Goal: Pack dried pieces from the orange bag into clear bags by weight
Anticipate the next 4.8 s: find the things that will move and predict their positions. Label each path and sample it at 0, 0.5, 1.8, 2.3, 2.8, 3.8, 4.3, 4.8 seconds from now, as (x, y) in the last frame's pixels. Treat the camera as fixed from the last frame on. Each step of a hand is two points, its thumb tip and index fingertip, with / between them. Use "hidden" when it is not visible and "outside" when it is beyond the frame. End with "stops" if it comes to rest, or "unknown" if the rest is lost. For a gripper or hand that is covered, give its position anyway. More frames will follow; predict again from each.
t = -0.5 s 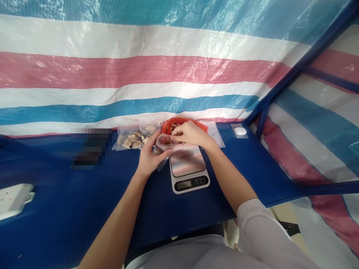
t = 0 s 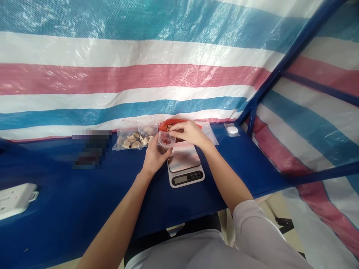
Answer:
clear zip bag with dried pieces: (165, 143) (169, 147) (184, 151) stops
left hand: (172, 148)/(164, 133) (173, 148)/(172, 138) (177, 157)/(175, 146) (159, 157)/(158, 149) (157, 162)/(155, 150) (158, 163)/(157, 151) stops
right hand: (170, 134)/(168, 134) (169, 144)/(169, 144) (198, 147)/(197, 147) (206, 141)/(205, 141) (204, 152)/(202, 144) (204, 152)/(202, 144) (204, 152)/(201, 144) (208, 147)/(205, 142)

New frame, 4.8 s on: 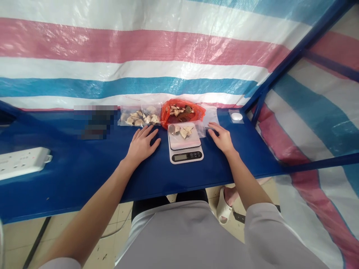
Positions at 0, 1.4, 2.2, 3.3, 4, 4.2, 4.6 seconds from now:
left hand: (159, 139)/(159, 130) (185, 111)/(185, 110) (179, 110)/(176, 114) (171, 118)/(171, 122) stops
right hand: (209, 130)/(206, 125) (193, 119)/(189, 118) (193, 108)/(191, 106) (189, 115)/(189, 120) (189, 116)/(189, 122) (189, 116)/(189, 122) (190, 116)/(190, 120)

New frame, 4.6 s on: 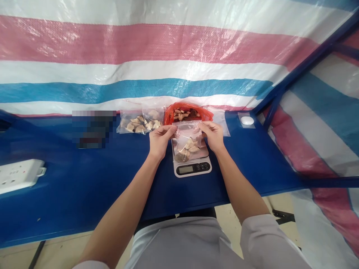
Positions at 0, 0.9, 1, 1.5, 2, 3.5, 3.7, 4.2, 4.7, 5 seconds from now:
left hand: (177, 126)/(176, 128) (176, 128)/(175, 131) (177, 128)/(176, 131) (179, 129)/(177, 130) (180, 129)/(178, 133) (181, 130)/(180, 131) (180, 129)/(178, 130) (187, 126)/(184, 127) stops

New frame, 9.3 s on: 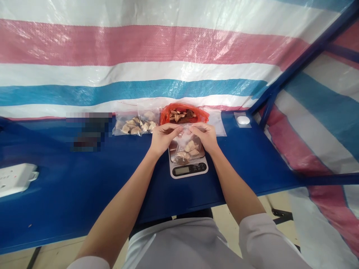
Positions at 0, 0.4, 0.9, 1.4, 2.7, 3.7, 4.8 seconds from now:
clear zip bag with dried pieces: (186, 146) (185, 146) (185, 145) (184, 146) (185, 146) (189, 133) (118, 115)
left hand: (184, 129)/(182, 130) (185, 130)/(183, 131) (184, 129)/(181, 131) (182, 128)/(180, 131) (183, 128)/(181, 130) (184, 114)/(185, 122) (102, 114)/(102, 107)
right hand: (189, 127)/(190, 129) (188, 128)/(189, 130) (189, 128)/(189, 133) (189, 129)/(188, 134) (186, 129)/(186, 133) (200, 127)/(196, 126) (125, 106)/(124, 111)

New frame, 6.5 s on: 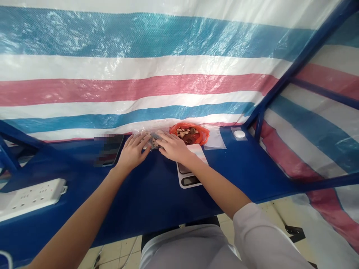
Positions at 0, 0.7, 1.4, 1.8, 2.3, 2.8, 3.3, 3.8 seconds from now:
empty clear zip bag: (215, 138) (215, 138) (215, 138) (215, 138) (215, 138) (215, 139) (194, 141) (190, 145)
left hand: (150, 146)/(152, 138) (172, 155)/(172, 146) (173, 156)/(172, 147) (172, 157)/(172, 148) (171, 160)/(170, 151) (170, 159)/(169, 152) (183, 138)/(185, 138) (181, 141)/(181, 137)
right hand: (160, 147)/(155, 142) (212, 146)/(208, 141) (209, 147)/(207, 146) (210, 146)/(207, 146) (214, 145)/(211, 144) (213, 137)/(211, 138) (196, 128)/(192, 128) (198, 127)/(197, 129)

